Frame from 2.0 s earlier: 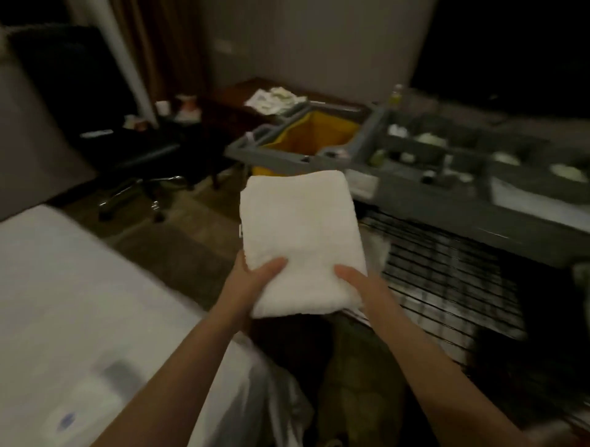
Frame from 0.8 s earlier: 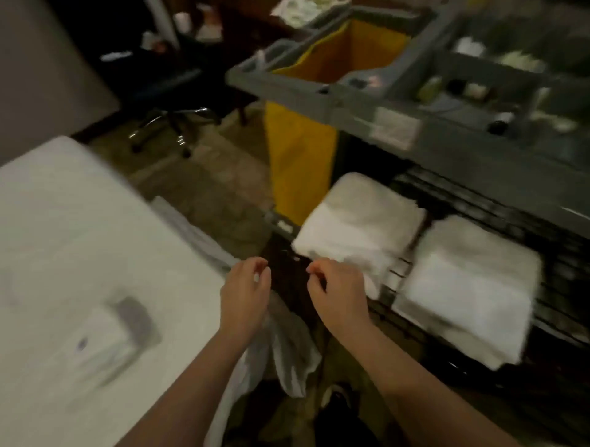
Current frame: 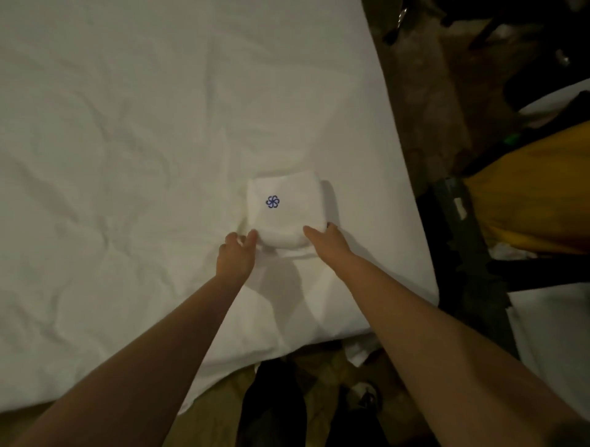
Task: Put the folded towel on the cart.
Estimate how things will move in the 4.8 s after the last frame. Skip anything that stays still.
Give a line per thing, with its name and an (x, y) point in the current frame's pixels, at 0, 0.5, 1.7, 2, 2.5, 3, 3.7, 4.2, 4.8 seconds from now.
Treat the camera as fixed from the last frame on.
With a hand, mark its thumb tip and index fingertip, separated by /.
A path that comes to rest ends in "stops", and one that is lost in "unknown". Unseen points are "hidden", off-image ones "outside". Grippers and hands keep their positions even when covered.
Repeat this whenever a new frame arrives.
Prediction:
small white towel with blue flower: (286, 209) (318, 272) outside outside outside stops
left hand: (253, 230)/(238, 237) (284, 268)/(293, 272) outside outside outside outside outside outside outside
right hand: (306, 227)/(319, 227) (325, 290)/(333, 291) outside outside outside outside outside outside outside

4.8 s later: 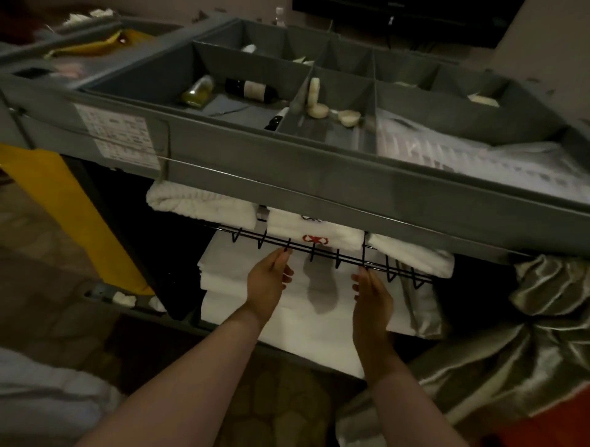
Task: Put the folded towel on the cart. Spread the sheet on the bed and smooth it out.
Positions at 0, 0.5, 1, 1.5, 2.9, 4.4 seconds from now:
black wire shelf: (318, 254) (290, 282) (290, 282) (290, 282) (290, 282) hidden
white bed sheet: (51, 392) (51, 392) (51, 392) outside outside hidden
left hand: (284, 252)/(294, 253) (283, 273)/(286, 261) outside outside unknown
right hand: (361, 273)/(354, 271) (352, 288)/(364, 274) outside outside unknown

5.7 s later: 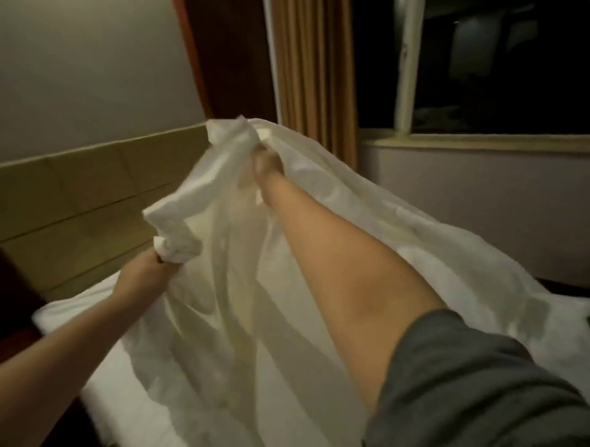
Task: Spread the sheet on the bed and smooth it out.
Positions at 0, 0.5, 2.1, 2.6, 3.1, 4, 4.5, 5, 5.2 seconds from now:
white bed sheet: (304, 304) outside (156, 419) (131, 340) (115, 287) (82, 293) (46, 283) (32, 280) (26, 280)
left hand: (192, 256)/(181, 256) (114, 396)/(111, 390) unknown
right hand: (248, 144)/(244, 151) (170, 415)/(173, 398) (115, 388)/(129, 399) unknown

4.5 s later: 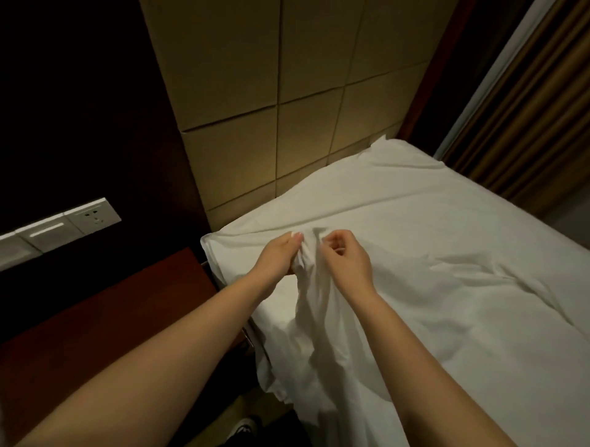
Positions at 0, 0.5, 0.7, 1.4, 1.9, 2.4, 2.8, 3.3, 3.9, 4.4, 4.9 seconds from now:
white bed sheet: (452, 346) (450, 346) (430, 338) (397, 333) (391, 342) (363, 316) (334, 304) (306, 291) (293, 309) (313, 315) (323, 328)
left hand: (301, 232)/(309, 247) (332, 237)/(328, 257) (314, 235)/(321, 236) (279, 290)/(266, 282) (262, 282)/(243, 291) (242, 271)/(242, 265) (224, 283)/(218, 285) (219, 275)/(207, 270) (222, 279)/(225, 283) (227, 280)/(228, 282) (245, 298)/(248, 299)
right hand: (324, 245)/(324, 244) (320, 256)/(314, 264) (319, 236)/(315, 255) (303, 258)/(300, 232) (284, 278)/(273, 276) (232, 279)/(235, 279) (236, 255)/(236, 254) (209, 277)/(214, 270) (267, 281)/(260, 276) (292, 305)/(281, 293) (305, 310)/(295, 304)

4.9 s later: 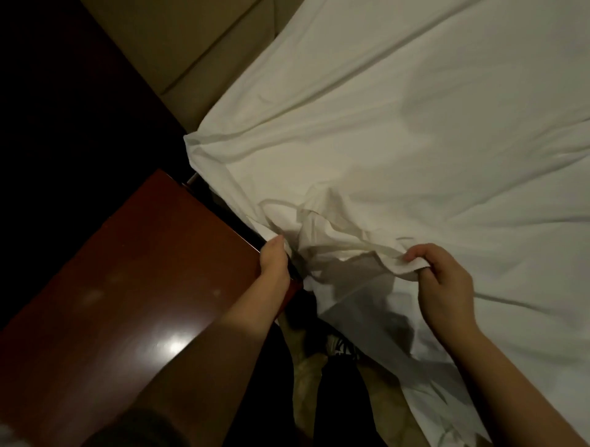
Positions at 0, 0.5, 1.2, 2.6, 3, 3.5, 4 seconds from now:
white bed sheet: (479, 309) (490, 334) (438, 389) (342, 364) hidden hidden hidden
left hand: (285, 236)/(289, 235) (209, 227)/(229, 226) (249, 264)/(243, 223) outside unknown
right hand: (421, 267)/(400, 259) (287, 291)/(286, 260) (177, 143)/(202, 171) unknown

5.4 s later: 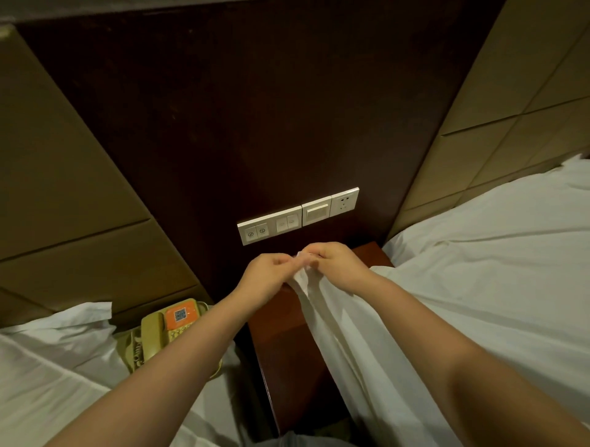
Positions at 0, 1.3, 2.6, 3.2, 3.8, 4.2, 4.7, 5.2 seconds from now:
white bed sheet: (424, 350) (313, 364) (276, 381) (279, 380) (284, 377) (283, 378) (296, 370) (322, 356)
left hand: (306, 253)/(301, 278) (159, 354)/(155, 361) (122, 383)/(111, 387) (147, 392)/(134, 392) (124, 381)/(114, 389) (129, 374)/(120, 378) (162, 353)/(165, 354) (252, 329)/(248, 321)
right hand: (304, 254)/(295, 265) (265, 317)/(267, 323) (238, 333)/(242, 336) (247, 322)/(250, 326) (237, 326)/(244, 329) (240, 324)/(248, 325) (249, 319)/(252, 321) (265, 327)/(262, 330)

